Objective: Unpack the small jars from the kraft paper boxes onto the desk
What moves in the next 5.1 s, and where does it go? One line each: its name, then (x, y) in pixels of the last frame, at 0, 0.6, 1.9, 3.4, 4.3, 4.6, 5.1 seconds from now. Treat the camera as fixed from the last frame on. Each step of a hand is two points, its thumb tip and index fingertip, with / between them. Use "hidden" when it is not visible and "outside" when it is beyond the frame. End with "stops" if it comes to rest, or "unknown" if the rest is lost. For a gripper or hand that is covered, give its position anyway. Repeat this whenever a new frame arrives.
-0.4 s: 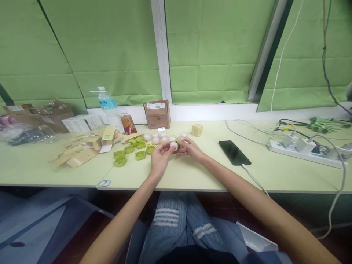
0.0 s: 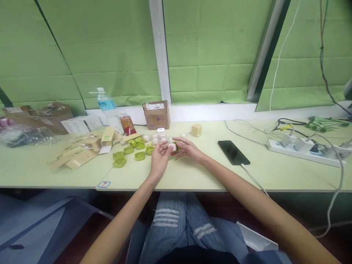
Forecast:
small pink jar: (172, 147) (172, 148) (175, 152) (183, 157) (179, 158) stops
green plastic jar holder: (177, 147) (177, 149) hidden (182, 159) hidden hidden hidden
left hand: (175, 146)/(169, 142) (175, 146)/(169, 145) (179, 154)/(178, 148) (185, 162)/(180, 157) (180, 156)/(176, 153) (181, 157)/(176, 152) (180, 156)/(172, 153)
right hand: (175, 143)/(173, 140) (174, 143)/(173, 142) (176, 148)/(173, 148) (182, 164)/(181, 158) (177, 164)/(175, 156) (177, 162)/(175, 158) (178, 160)/(176, 159)

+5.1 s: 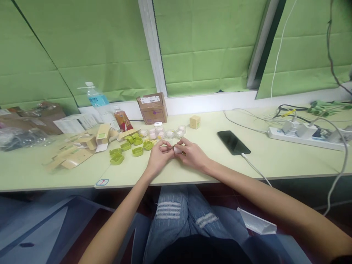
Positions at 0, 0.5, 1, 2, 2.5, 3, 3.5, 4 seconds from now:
left hand: (178, 150)/(170, 147) (178, 149)/(167, 147) (179, 151)/(176, 146) (179, 151)/(176, 146) (179, 152)/(177, 146) (181, 150)/(177, 144) (182, 153)/(179, 145) (178, 146)/(177, 142)
right hand: (176, 153)/(175, 153) (178, 152)/(175, 151) (178, 152)/(176, 150) (177, 152)/(174, 148) (177, 152)/(174, 147) (177, 153)/(172, 143) (181, 152)/(175, 146) (177, 155)/(175, 152)

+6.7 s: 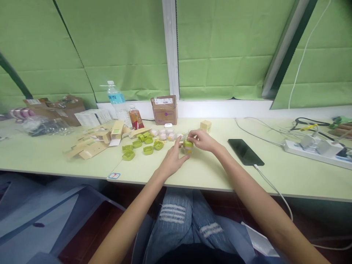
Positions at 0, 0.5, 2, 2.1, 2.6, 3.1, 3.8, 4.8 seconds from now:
green plastic jar holder: (188, 144) (184, 145) (181, 149) (181, 148) (181, 148) (181, 147) (183, 148) (181, 150)
left hand: (190, 156)/(182, 136) (188, 154)/(180, 137) (186, 154)/(185, 143) (185, 154)/(185, 146) (186, 154)/(184, 147) (186, 154)/(185, 146) (188, 156)/(185, 142) (188, 153)/(187, 141)
right hand: (190, 139)/(189, 142) (186, 140)/(185, 144) (183, 144)/(182, 146) (183, 145)/(183, 147) (182, 146)/(184, 148) (182, 146)/(184, 149) (187, 137)/(184, 144) (181, 145)/(183, 148)

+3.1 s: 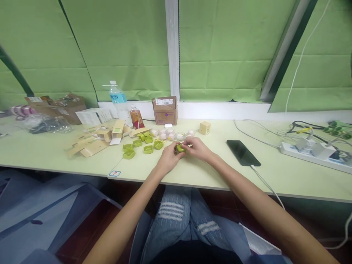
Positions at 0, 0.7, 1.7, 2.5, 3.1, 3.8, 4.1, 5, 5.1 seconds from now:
left hand: (185, 154)/(184, 146) (187, 155)/(185, 142) (187, 153)/(186, 141) (187, 157)/(181, 142) (187, 157)/(181, 142) (187, 157)/(181, 141) (185, 157)/(181, 142) (139, 130)/(138, 131) (111, 132)/(107, 132)
right hand: (182, 146)/(183, 149) (186, 137)/(184, 145) (181, 145)/(183, 148) (181, 143)/(185, 146) (183, 145)/(185, 147) (181, 146)/(184, 148) (181, 144)/(185, 147) (183, 143)/(185, 146) (184, 143)/(186, 146)

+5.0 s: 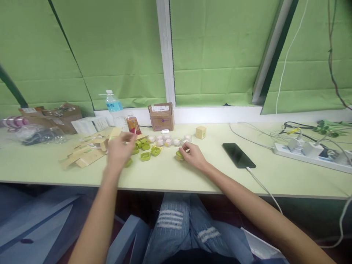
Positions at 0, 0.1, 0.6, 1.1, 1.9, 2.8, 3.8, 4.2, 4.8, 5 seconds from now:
kraft paper box with green label: (115, 134) (115, 134) (114, 138) (115, 134) (171, 138) (174, 148) (166, 146) stops
left hand: (136, 138)/(135, 138) (108, 141)/(104, 141) (115, 145)/(110, 142) (122, 140)/(109, 139) (174, 148)/(167, 140) (177, 158)/(172, 141) (169, 153)/(164, 139) (165, 153)/(164, 139) (173, 158)/(165, 140) (170, 156)/(165, 140)
right hand: (180, 148)/(182, 152) (181, 148)/(183, 151) (182, 147)/(184, 149) (181, 145)/(181, 147) (175, 154)/(176, 138) (177, 155)/(173, 138) (173, 152)/(178, 154) stops

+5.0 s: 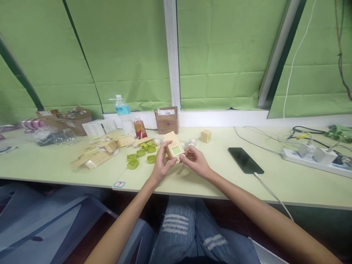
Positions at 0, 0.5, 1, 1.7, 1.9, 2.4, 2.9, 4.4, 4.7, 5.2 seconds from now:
green plastic jar holder: (190, 154) (190, 154) (190, 154) (190, 154) (190, 154) (189, 156) (196, 142) (192, 149) (193, 152) (189, 154)
kraft paper box with green label: (175, 150) (175, 150) (175, 150) (175, 151) (171, 154) (176, 162) (183, 160) (188, 165) (188, 165) (185, 164)
left hand: (177, 158)/(172, 143) (178, 159)/(172, 142) (176, 156)/(172, 144) (179, 158)/(172, 144) (177, 162)/(170, 142) (181, 160)/(177, 152) (183, 171)/(183, 155) (192, 169)/(185, 160) (192, 168)/(185, 157) (190, 165)/(188, 154)
right hand: (180, 157)/(187, 157) (179, 158)/(186, 159) (181, 159)/(183, 155) (180, 159)/(177, 154) (186, 154)/(182, 150) (184, 160)/(186, 153) (191, 143)/(191, 139) (187, 151)/(184, 148) (188, 153)/(180, 150) (186, 158)/(179, 145)

